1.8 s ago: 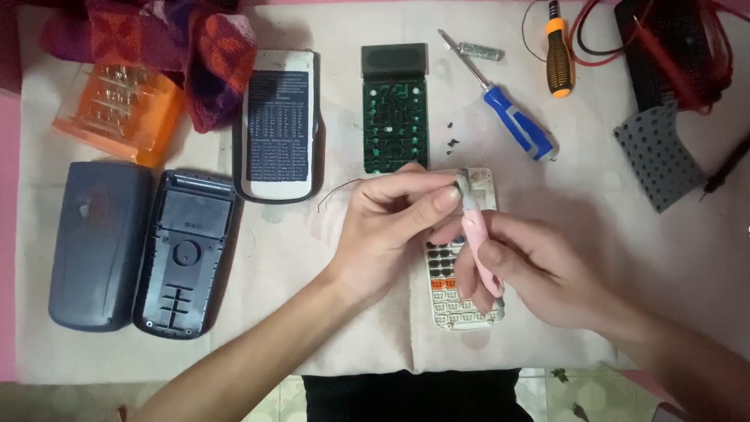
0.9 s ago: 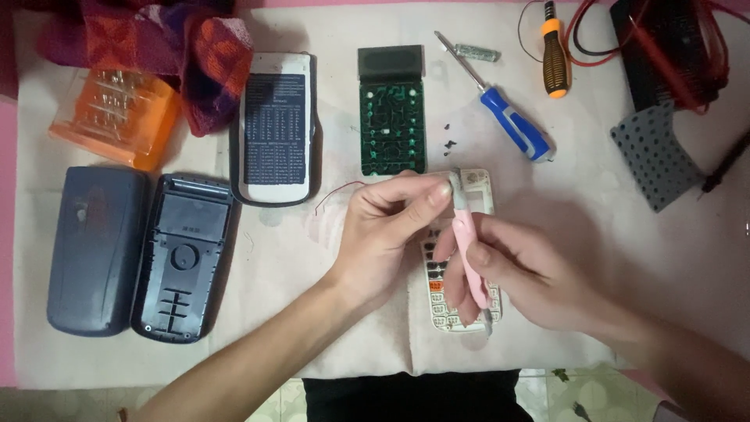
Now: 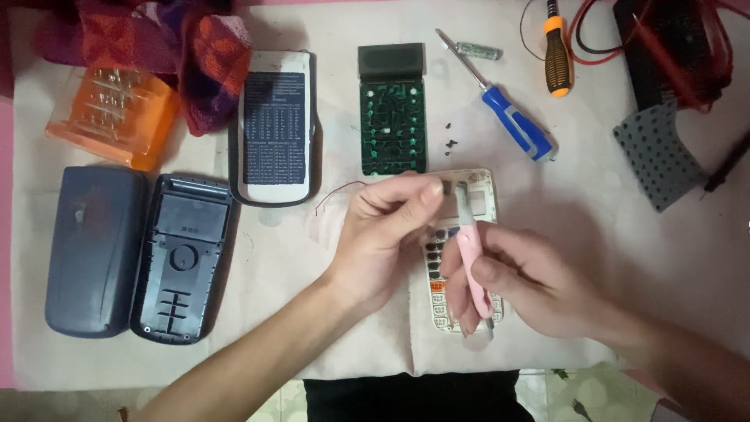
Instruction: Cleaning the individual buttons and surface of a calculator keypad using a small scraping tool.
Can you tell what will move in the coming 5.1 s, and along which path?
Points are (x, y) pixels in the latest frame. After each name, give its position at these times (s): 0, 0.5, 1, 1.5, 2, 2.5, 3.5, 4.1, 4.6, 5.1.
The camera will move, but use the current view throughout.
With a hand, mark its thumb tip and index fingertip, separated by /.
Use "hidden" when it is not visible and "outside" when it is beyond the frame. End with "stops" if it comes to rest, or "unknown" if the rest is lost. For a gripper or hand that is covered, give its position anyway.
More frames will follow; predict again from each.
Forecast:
pink-handled metal scraping tool: (475, 260) (566, 186) (556, 254) (564, 256) (547, 251) (500, 263) (505, 270) (537, 226) stops
small black calculator button: (446, 186) (458, 194) (482, 221) (486, 228) (480, 223) (452, 248) (454, 255) hidden hidden hidden
left hand: (436, 191)/(447, 195) (447, 201)/(447, 190) (476, 239)/(474, 227) (476, 230)/(481, 221) (470, 227)/(475, 216) (442, 187)/(451, 186) (439, 198)/(454, 186) (439, 246)/(428, 259) (434, 243)/(433, 259) (436, 256)/(437, 255)
right hand: (476, 264)/(449, 276) (532, 198)/(533, 199) (485, 232)/(495, 213) (495, 232)/(494, 213) (487, 214)/(489, 212) (461, 254)/(459, 246) (468, 263)/(459, 256) (489, 210)/(491, 202) stops

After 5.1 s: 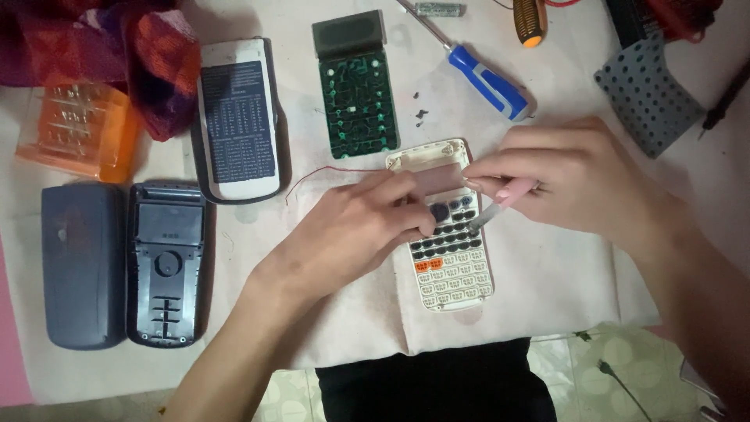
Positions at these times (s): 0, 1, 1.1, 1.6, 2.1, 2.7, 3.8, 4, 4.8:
pink-handled metal scraping tool: (519, 188) (467, 249) (466, 248) (539, 196) (515, 180) (506, 186) (459, 234) (457, 241) (453, 248)
small black calculator button: hidden hidden (421, 233) (457, 224) (459, 215) (454, 199) (437, 182) (432, 180) (422, 173)
left hand: (421, 235)/(421, 234) (412, 227)/(419, 229) (412, 215)/(412, 218) (439, 249)/(454, 205) (451, 233)/(459, 200) (452, 213)/(458, 187) (432, 195)/(435, 175) (426, 186)/(436, 175) (415, 184)/(421, 175)
right hand: (469, 177)/(475, 173) (425, 243)/(441, 241) (429, 247)/(427, 235) (465, 233)/(462, 215) (476, 211)/(455, 205) (458, 199)/(469, 225) (451, 210)/(426, 270) (446, 216)/(418, 274) (439, 219)/(416, 281)

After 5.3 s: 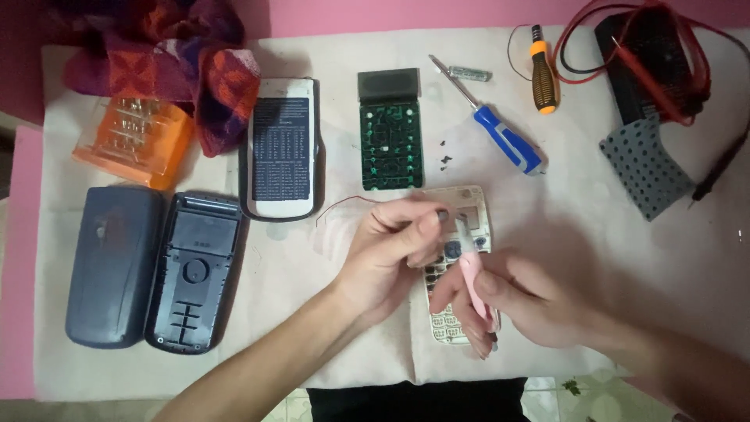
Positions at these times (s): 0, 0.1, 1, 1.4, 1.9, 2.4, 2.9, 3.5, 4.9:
pink-handled metal scraping tool: (476, 284) (472, 287) (516, 275) (534, 271) (541, 271) (541, 270) (522, 264) (515, 265) (496, 284)
small black calculator button: (442, 215) (447, 219) (473, 227) (478, 228) (479, 232) (479, 233) (462, 238) (456, 253) (446, 264)
left hand: (435, 221)/(442, 213) (438, 225)/(453, 218) (460, 234)/(471, 220) (465, 235)/(477, 218) (466, 234)/(478, 233) (469, 241)/(477, 239) (452, 229)/(439, 257) (450, 239)/(416, 275) (412, 264)/(418, 277)
right hand: (473, 265)/(436, 309) (467, 266)/(433, 314) (491, 243)/(484, 223) (493, 224)/(484, 215) (487, 229)/(491, 223) (513, 223)/(489, 219) (469, 233)/(469, 223) (459, 257)/(463, 242) (462, 255)/(455, 263)

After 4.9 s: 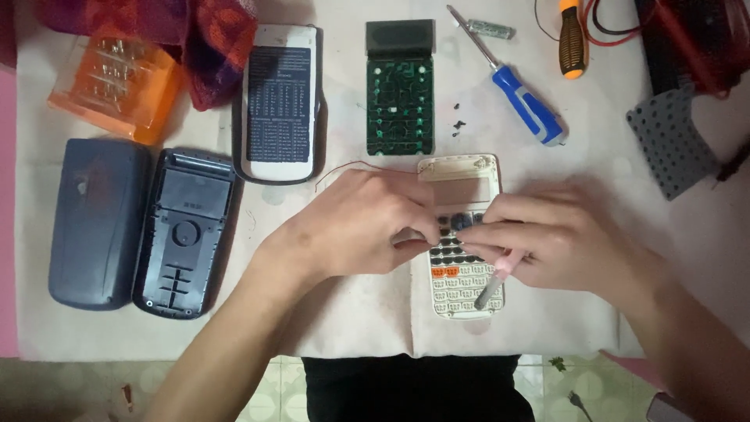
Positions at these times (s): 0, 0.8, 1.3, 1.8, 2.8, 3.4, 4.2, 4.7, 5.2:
pink-handled metal scraping tool: (510, 261) (518, 257) (521, 256) (575, 172) (522, 208) (496, 230) (484, 243) stops
small black calculator button: hidden hidden (451, 234) (454, 186) (435, 147) (450, 168) (446, 165) stops
left hand: (421, 237)/(427, 251) (429, 250)/(440, 256) (445, 237)/(441, 240) (444, 199)/(450, 179) (434, 167)/(446, 129) (458, 180)/(460, 157) (444, 175)/(456, 162) (447, 175)/(456, 174) (444, 169)/(455, 196)
right hand: (474, 229)/(467, 237) (480, 238)/(470, 234) (479, 242)/(469, 236) (532, 175)/(542, 130) (523, 184)/(502, 231) (490, 217)/(469, 246) (477, 222)/(472, 257) (477, 227)/(466, 253) (474, 219)/(467, 258)

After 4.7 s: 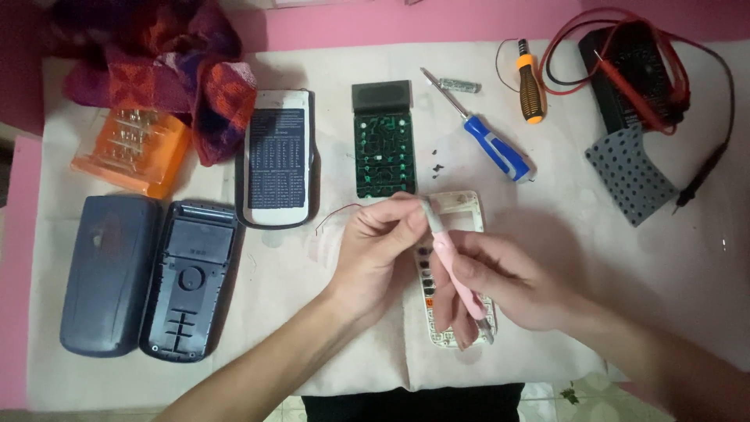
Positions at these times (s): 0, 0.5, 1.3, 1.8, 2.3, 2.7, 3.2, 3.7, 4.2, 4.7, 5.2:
pink-handled metal scraping tool: (458, 273) (457, 273) (529, 270) (530, 269) (524, 269) (506, 259) (465, 278) (459, 283) (461, 294) (467, 299) (455, 311)
small black calculator button: (422, 206) (419, 205) (432, 208) (468, 241) (463, 235) (449, 235) (425, 268) (420, 271) (421, 278) (422, 273) hidden
left hand: (423, 215)/(432, 213) (419, 211)/(431, 233) (421, 213)/(438, 203) (457, 242)/(466, 240) (452, 235)/(458, 241) (445, 225)/(437, 252) (388, 173)/(416, 209) (409, 185)/(413, 226) stops
right hand: (452, 260)/(447, 284) (448, 253)/(448, 288) (469, 252)/(476, 230) (492, 251)/(476, 225) (466, 243)/(475, 226) (450, 235)/(459, 223) (439, 273)/(437, 275) (429, 266)/(430, 273) (437, 266)/(434, 278) (448, 274)/(428, 274) (428, 300)/(427, 274)

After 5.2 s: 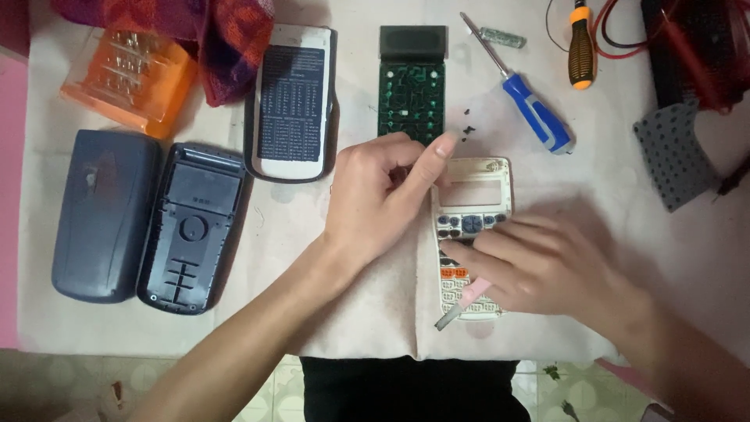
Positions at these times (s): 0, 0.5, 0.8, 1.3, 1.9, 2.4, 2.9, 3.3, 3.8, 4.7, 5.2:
pink-handled metal scraping tool: (478, 287) (484, 285) (475, 275) (460, 261) (455, 270) (452, 287) (507, 266) (618, 190) (560, 192) (504, 255) (497, 257)
small black calculator button: hidden hidden hidden hidden hidden hidden (461, 250) (520, 232) (510, 237) (489, 200) (481, 197)
left hand: (451, 144)/(445, 193) (453, 146)/(445, 193) (455, 147)/(444, 197) (460, 149)/(432, 198) (455, 142)/(452, 185) (463, 158)/(462, 169) (475, 185)/(485, 172) (505, 255)/(515, 214) (509, 252)/(511, 224) (484, 218)/(482, 196) (474, 207)/(478, 187)
right hand: (450, 273)/(452, 247) (466, 257)/(452, 254) (464, 253)/(449, 256) (471, 247)/(453, 251) (451, 267)/(453, 260) (432, 280)/(450, 271) (470, 239)/(472, 248) (528, 239)/(551, 221) (514, 238)/(523, 219) (502, 234)/(460, 291) (497, 237)/(458, 292)

